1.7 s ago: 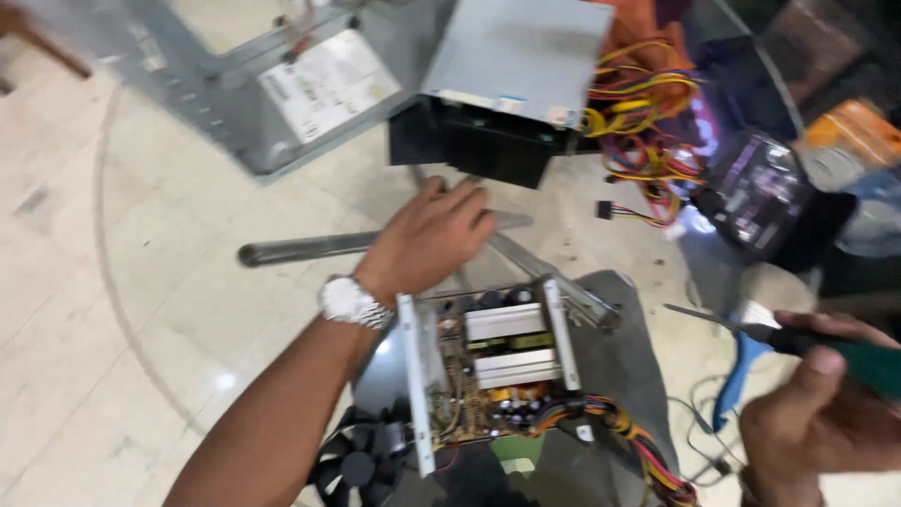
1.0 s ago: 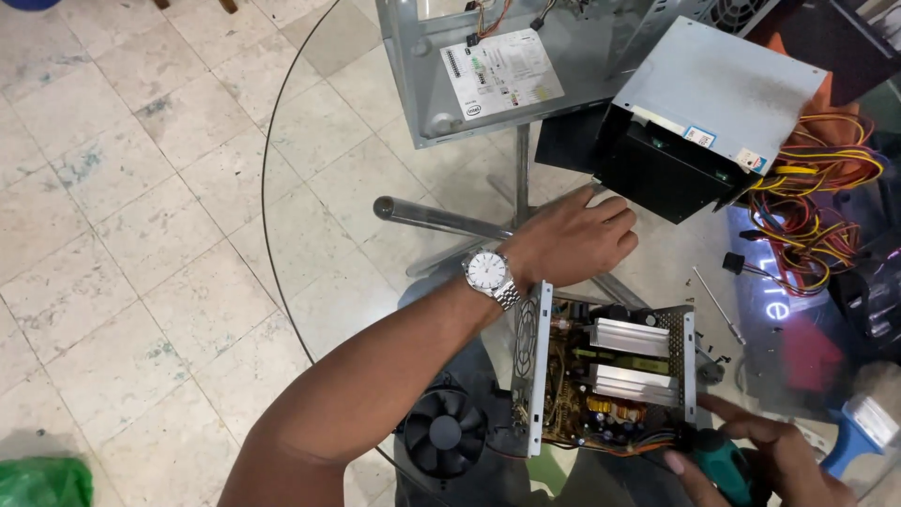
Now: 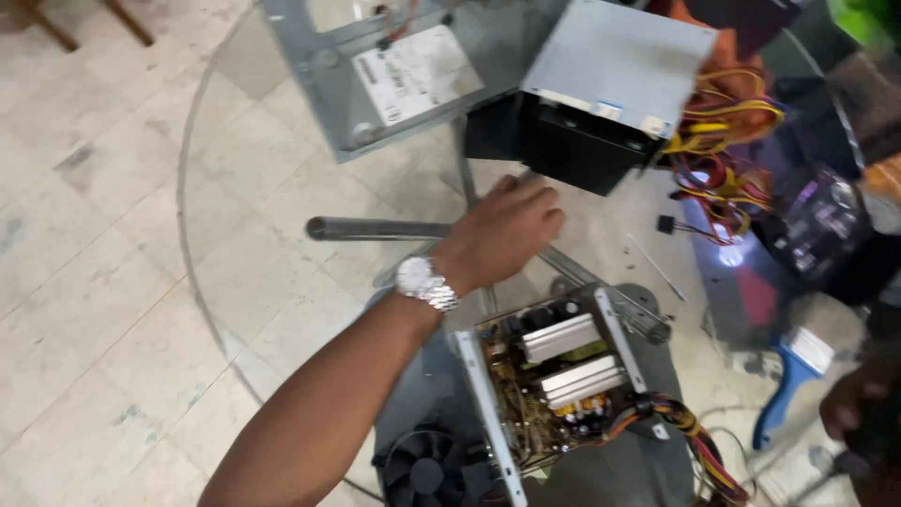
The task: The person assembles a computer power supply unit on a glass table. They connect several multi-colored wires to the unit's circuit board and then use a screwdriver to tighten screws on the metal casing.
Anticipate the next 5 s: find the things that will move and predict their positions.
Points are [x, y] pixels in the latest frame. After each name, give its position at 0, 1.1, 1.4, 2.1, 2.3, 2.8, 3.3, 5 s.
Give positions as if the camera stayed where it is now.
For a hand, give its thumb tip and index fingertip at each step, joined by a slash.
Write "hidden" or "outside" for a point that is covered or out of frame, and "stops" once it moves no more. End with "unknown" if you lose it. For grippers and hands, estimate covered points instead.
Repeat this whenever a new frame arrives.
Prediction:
green-handled screwdriver: hidden [781, 263] [780, 262] [828, 246] [797, 238] [799, 255] [784, 251] outside
small screw: hidden hidden hidden [624, 242] [605, 240] [599, 247] [600, 248] hidden
left hand: [541, 223]/[543, 234] [545, 217]/[552, 229] [543, 220]/[553, 229] [608, 261]/[625, 234] [603, 252]/[610, 246] [597, 264]/[600, 248] [602, 262]/[602, 248] [574, 237]/[570, 233]
right hand: outside/[892, 392] [778, 254]/[834, 251] [782, 255]/[835, 249] outside [870, 229]/outside [872, 262]/outside [850, 254]/[889, 228] [891, 483]/[840, 437]

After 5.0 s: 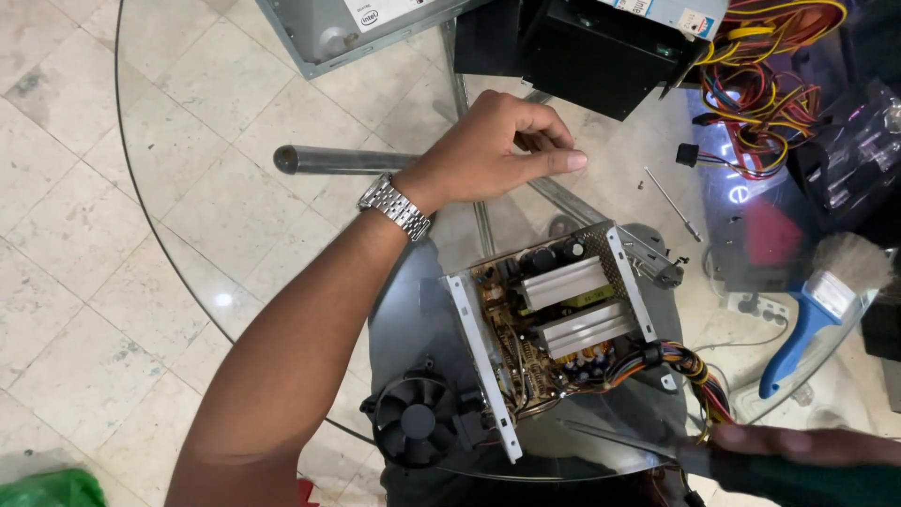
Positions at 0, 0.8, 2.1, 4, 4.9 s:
green-handled screwdriver: [725, 465] [647, 444] [596, 492] [618, 495] [626, 475]
left hand: [583, 164]/[577, 161] [578, 290]/[623, 232] [511, 334]/[645, 241] [619, 360]/[697, 349] [615, 376]/[694, 352]
right hand: [895, 422]/[847, 377] [757, 417]/[639, 419] outside/[598, 485] outside/[730, 499] outside/[667, 479]

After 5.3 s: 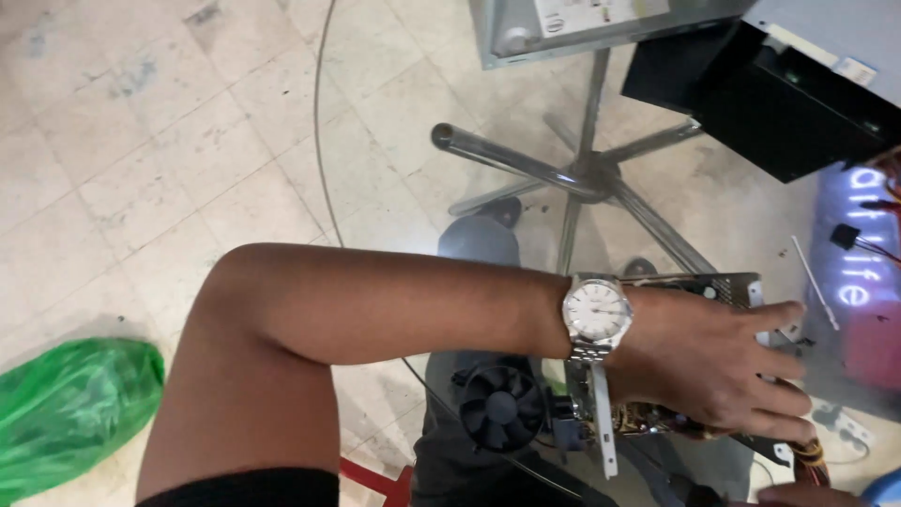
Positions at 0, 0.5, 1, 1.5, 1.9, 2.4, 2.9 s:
green-handled screwdriver: [700, 496] outside outside outside outside outside outside
left hand: [629, 413]/[818, 432] [713, 425]/[821, 432] [705, 415]/[822, 434] [648, 416]/[825, 438] [710, 403]/[822, 434] [641, 420]/[822, 437] [662, 417]/[824, 437]
right hand: [748, 498]/[729, 483] outside outside outside outside outside outside

